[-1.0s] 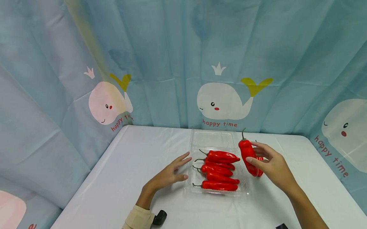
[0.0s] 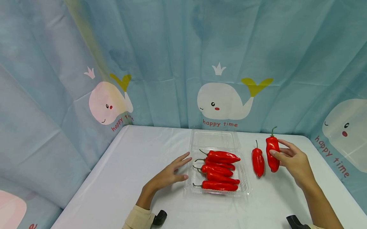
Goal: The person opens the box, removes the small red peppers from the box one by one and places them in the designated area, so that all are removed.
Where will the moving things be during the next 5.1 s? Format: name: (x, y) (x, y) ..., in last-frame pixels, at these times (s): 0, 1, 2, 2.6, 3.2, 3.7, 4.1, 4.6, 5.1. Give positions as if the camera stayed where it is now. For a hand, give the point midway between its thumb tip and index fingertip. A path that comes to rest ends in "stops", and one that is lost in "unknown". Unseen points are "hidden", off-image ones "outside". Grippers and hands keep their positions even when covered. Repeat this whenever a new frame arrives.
small red pepper: (273, 153) (278, 164) (277, 167) (280, 168) stops
right hand: (275, 146) (279, 156) (278, 159) (282, 155) (277, 149) (265, 146) (252, 147) (238, 150) (229, 155)

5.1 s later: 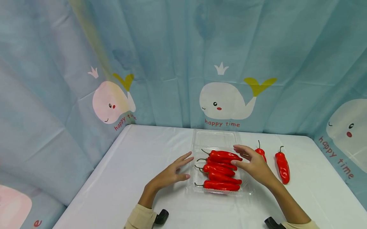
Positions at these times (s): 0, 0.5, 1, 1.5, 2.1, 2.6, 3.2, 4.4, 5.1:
small red pepper: (225, 157) (224, 157) (223, 158) (223, 159) (223, 159) (227, 159) (237, 159) (269, 148) (286, 149)
right hand: (231, 155) (224, 157) (222, 159) (221, 160) (221, 161) (224, 160) (235, 158) (269, 145) (289, 147)

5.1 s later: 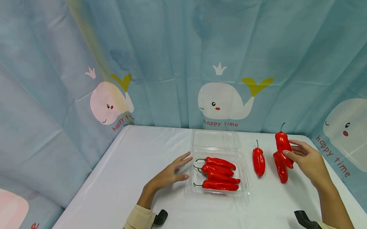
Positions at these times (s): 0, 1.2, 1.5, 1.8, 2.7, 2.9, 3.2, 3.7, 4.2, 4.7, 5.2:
small red pepper: (284, 149) (298, 164) (298, 167) stops
right hand: (287, 146) (302, 161) (301, 166) (300, 166) (304, 160) (304, 157) (303, 150) (296, 146) (281, 144) (263, 146) (245, 153)

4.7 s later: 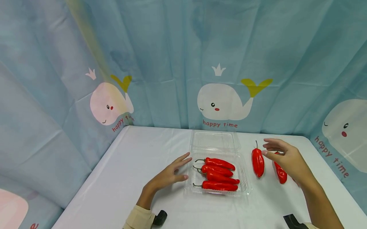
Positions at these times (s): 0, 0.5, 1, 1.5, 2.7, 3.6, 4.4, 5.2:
small red pepper: (221, 177) (221, 177) (221, 177) (221, 177) (218, 177) (218, 176) (217, 171) (224, 169)
right hand: (261, 146) (244, 153) (230, 162) (221, 169) (214, 175) (214, 175) (215, 171) (219, 163)

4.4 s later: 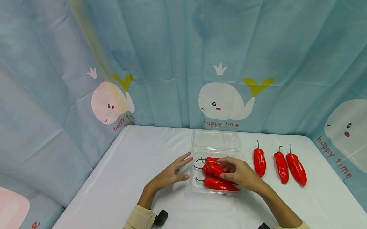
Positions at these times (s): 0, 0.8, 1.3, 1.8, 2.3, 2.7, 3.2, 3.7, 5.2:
small red pepper: (218, 171) (225, 169) (232, 165) (242, 162) (256, 161) (267, 161) (283, 162) (299, 165) (317, 173)
right hand: (216, 171) (220, 163) (228, 157) (240, 153) (255, 151) (267, 152) (284, 154) (303, 157) (323, 167)

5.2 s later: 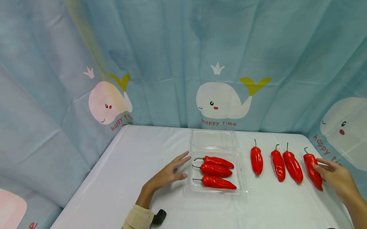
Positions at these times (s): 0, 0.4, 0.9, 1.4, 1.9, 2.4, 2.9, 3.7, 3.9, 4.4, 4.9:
right hand: (318, 164) (318, 164) (318, 164) (321, 164) (318, 155) (300, 150) (281, 149) (254, 155) (249, 156) (235, 162) (223, 171)

